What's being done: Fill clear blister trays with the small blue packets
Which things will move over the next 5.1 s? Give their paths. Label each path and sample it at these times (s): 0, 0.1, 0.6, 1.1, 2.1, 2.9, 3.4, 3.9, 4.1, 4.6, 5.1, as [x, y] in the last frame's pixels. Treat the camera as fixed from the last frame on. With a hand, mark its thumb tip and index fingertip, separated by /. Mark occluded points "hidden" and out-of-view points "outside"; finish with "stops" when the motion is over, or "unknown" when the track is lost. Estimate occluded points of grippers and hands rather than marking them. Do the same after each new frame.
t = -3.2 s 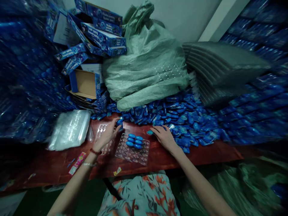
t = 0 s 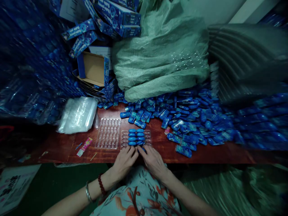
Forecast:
clear blister tray: [136, 142] [136, 142] [136, 142] [136, 142] [136, 142] [137, 135] [137, 136] [138, 134] stops
small blue packet: hidden hidden [131, 120] [115, 150] [132, 151] [131, 150] [132, 151] [133, 152] [133, 151] [132, 147] [131, 146]
small blue packet: hidden hidden [140, 123] [155, 149] [141, 153] [141, 149] [146, 155] [149, 161] [148, 153] [140, 145] [139, 148]
left hand: [132, 157]/[139, 151] [132, 155]/[138, 148] [133, 118]/[130, 116] [112, 152]/[111, 144] [131, 159]/[138, 153] [132, 140]/[134, 140] unknown
right hand: [141, 154]/[137, 147] [144, 155]/[141, 145] [139, 123]/[144, 121] [158, 149]/[157, 142] [144, 158]/[137, 152] [143, 137]/[141, 136] [144, 141]/[144, 136] [150, 151]/[149, 142] [150, 146]/[150, 140] [142, 139]/[139, 138] [143, 137]/[146, 125]

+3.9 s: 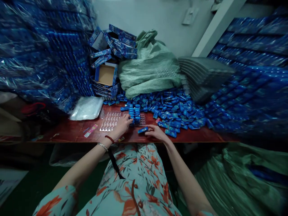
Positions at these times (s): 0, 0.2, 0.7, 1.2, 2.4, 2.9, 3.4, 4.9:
small blue packet: [132, 124] [132, 123] [131, 122] [130, 117] stops
small blue packet: [143, 130] [142, 124] [137, 120] [136, 117] stops
small blue packet: hidden hidden hidden hidden [144, 105] [145, 109] [143, 112] [142, 110]
small blue packet: hidden hidden hidden hidden hidden hidden [125, 105] [116, 109]
left hand: [130, 121]/[134, 122] [131, 121]/[134, 121] [130, 122]/[135, 120] [132, 116]/[130, 109] [123, 106]/[124, 105] [122, 114]/[121, 110] [124, 111]/[125, 110] [115, 109]/[116, 108]
right hand: [145, 130]/[144, 126] [145, 125]/[144, 123] [138, 121]/[136, 122] [139, 118]/[141, 111] [142, 109]/[141, 107] [147, 113]/[146, 115] [146, 115]/[145, 116] [150, 111]/[149, 109]

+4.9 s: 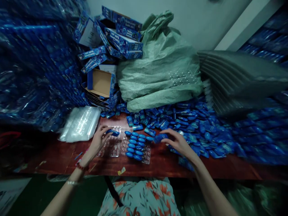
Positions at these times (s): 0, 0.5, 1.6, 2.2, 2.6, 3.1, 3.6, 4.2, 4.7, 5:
small blue packet: [113, 133] [128, 133] [128, 136] stops
small blue packet: [160, 138] [149, 138] stops
small blue packet: hidden hidden [128, 119] [110, 141] [126, 143] [126, 144] stops
small blue packet: hidden hidden [151, 132] [163, 148] [150, 146] stops
small blue packet: hidden hidden hidden [137, 127] [137, 127] [137, 127] [139, 127] [119, 149] [126, 151] [126, 150]
small blue packet: hidden hidden hidden [162, 137] [162, 137] [162, 137] [162, 134] [153, 151] stops
left hand: [113, 131]/[114, 128] [122, 141]/[127, 137] [130, 120]/[128, 115] [108, 141]/[107, 137] [121, 148]/[126, 146] [127, 138]/[129, 136] [138, 126]/[142, 126] [115, 151]/[117, 145] [122, 156]/[128, 150] [124, 158]/[130, 151]
right hand: [159, 137]/[157, 131] [155, 146]/[149, 142] [155, 131]/[153, 129] [167, 148]/[166, 142] [157, 150]/[148, 146] [157, 148]/[150, 140] [160, 137]/[162, 128] [157, 155]/[154, 151] [155, 154]/[149, 152] [155, 154]/[149, 150]

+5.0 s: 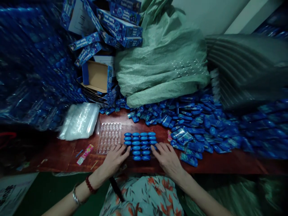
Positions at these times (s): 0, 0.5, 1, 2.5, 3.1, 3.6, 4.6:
small blue packet: hidden hidden [107, 143] [128, 155] stops
small blue packet: hidden hidden [171, 151] [155, 154] stops
small blue packet: hidden hidden hidden [140, 125] [122, 123] [126, 161] [128, 162]
small blue packet: hidden hidden hidden [148, 129] [163, 127] [158, 161] [157, 161]
left hand: [125, 156]/[131, 148] [134, 120]/[138, 118] [106, 145]/[104, 139] [141, 126]/[140, 126] [124, 124]/[124, 121] [121, 165]/[127, 158] [121, 167]/[128, 160]
right hand: [157, 151]/[151, 147] [150, 122]/[146, 121] [173, 151]/[173, 145] [147, 127]/[152, 127] [164, 131]/[162, 127] [165, 164]/[160, 158] [170, 167]/[156, 159]

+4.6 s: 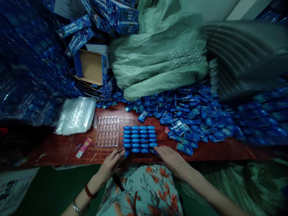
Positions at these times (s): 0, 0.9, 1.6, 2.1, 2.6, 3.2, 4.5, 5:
clear blister tray: [140, 141] [140, 139] [141, 140] [144, 146] [186, 152] [145, 146] hidden hidden
clear blister tray: [108, 131] [108, 131] [108, 131] [108, 131] [108, 131] [108, 131] [99, 133] [129, 142]
small blue packet: [135, 140] [135, 140] [137, 141] [141, 146] [183, 151] [145, 148] hidden hidden
small blue packet: [144, 140] [143, 139] [144, 138] [149, 144] [195, 152] [149, 141] hidden hidden
small blue packet: [135, 145] [136, 144] [138, 145] [143, 152] [185, 158] [148, 152] hidden hidden
small blue packet: [144, 145] [144, 143] [146, 142] [151, 149] [198, 160] [153, 144] hidden hidden
small blue packet: [135, 151] [136, 149] [139, 150] [145, 158] [187, 166] [152, 156] hidden hidden
small blue packet: [145, 151] [145, 148] [148, 147] [154, 156] [201, 169] [156, 148] hidden hidden
small blue packet: [127, 132] hidden [126, 136] [133, 141] [175, 139] [133, 151] hidden hidden
small blue packet: [151, 131] [149, 129] [149, 127] [155, 133] [204, 139] [148, 129] hidden hidden
small blue packet: [127, 128] [126, 129] [125, 132] [132, 136] [174, 133] [129, 147] hidden hidden
small blue packet: [151, 128] [148, 125] [147, 124] [153, 129] [203, 134] [145, 126] hidden hidden
small blue packet: [127, 136] hidden [128, 140] [133, 145] [174, 145] [136, 154] hidden hidden
small blue packet: [152, 136] [150, 133] [150, 131] [156, 137] [204, 145] [151, 131] hidden hidden
small blue packet: [126, 141] hidden [129, 144] [134, 150] [173, 151] [139, 157] hidden hidden
small blue packet: [152, 140] [151, 137] [152, 135] [158, 142] [210, 153] [155, 134] hidden hidden
small blue packet: [127, 146] hidden [130, 148] [136, 154] [175, 159] [143, 161] hidden hidden
small blue packet: [153, 145] [152, 142] [154, 139] [161, 147] [215, 162] [158, 137] hidden hidden
small blue packet: [126, 154] hidden [131, 154] [151, 160] [176, 166] [146, 165] hidden hidden
small blue packet: [154, 151] [153, 147] [156, 145] [165, 153] [225, 174] [162, 140] hidden hidden
left hand: [119, 158]/[126, 151] [131, 140]/[123, 127] [126, 142]/[118, 132] unknown
right hand: [167, 156]/[153, 149] [148, 145]/[152, 129] [161, 138]/[159, 128] [163, 152]/[164, 143] [227, 173]/[222, 159] [158, 137]/[158, 132] [106, 142]/[99, 144] [143, 157]/[134, 156]

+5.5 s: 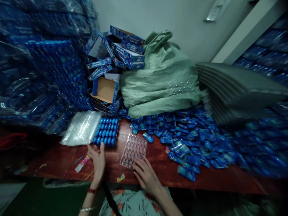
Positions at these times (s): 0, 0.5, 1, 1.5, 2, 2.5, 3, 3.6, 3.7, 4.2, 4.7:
clear blister tray: [134, 152] [138, 156] [138, 156] [138, 156] [138, 156] [146, 160] [145, 161] [148, 163] [149, 163] [148, 164] [149, 159]
small blue packet: hidden [136, 128] [130, 135] [125, 149] [136, 144] [134, 152] [135, 154] [140, 159] [140, 159] hidden hidden
small blue packet: [148, 137] [149, 137] [144, 156] [152, 151] [150, 165] [149, 162] [148, 161] [146, 162] [147, 161] [144, 155] [146, 149]
right hand: [139, 172]/[132, 166] [150, 138]/[152, 137] [146, 159]/[145, 155] [154, 153]/[153, 150] [149, 169]/[150, 160] [149, 165]/[150, 159] [148, 164]/[150, 159] [146, 165]/[148, 160] [146, 164]/[148, 160] [145, 157]/[147, 155] [146, 151]/[147, 147]

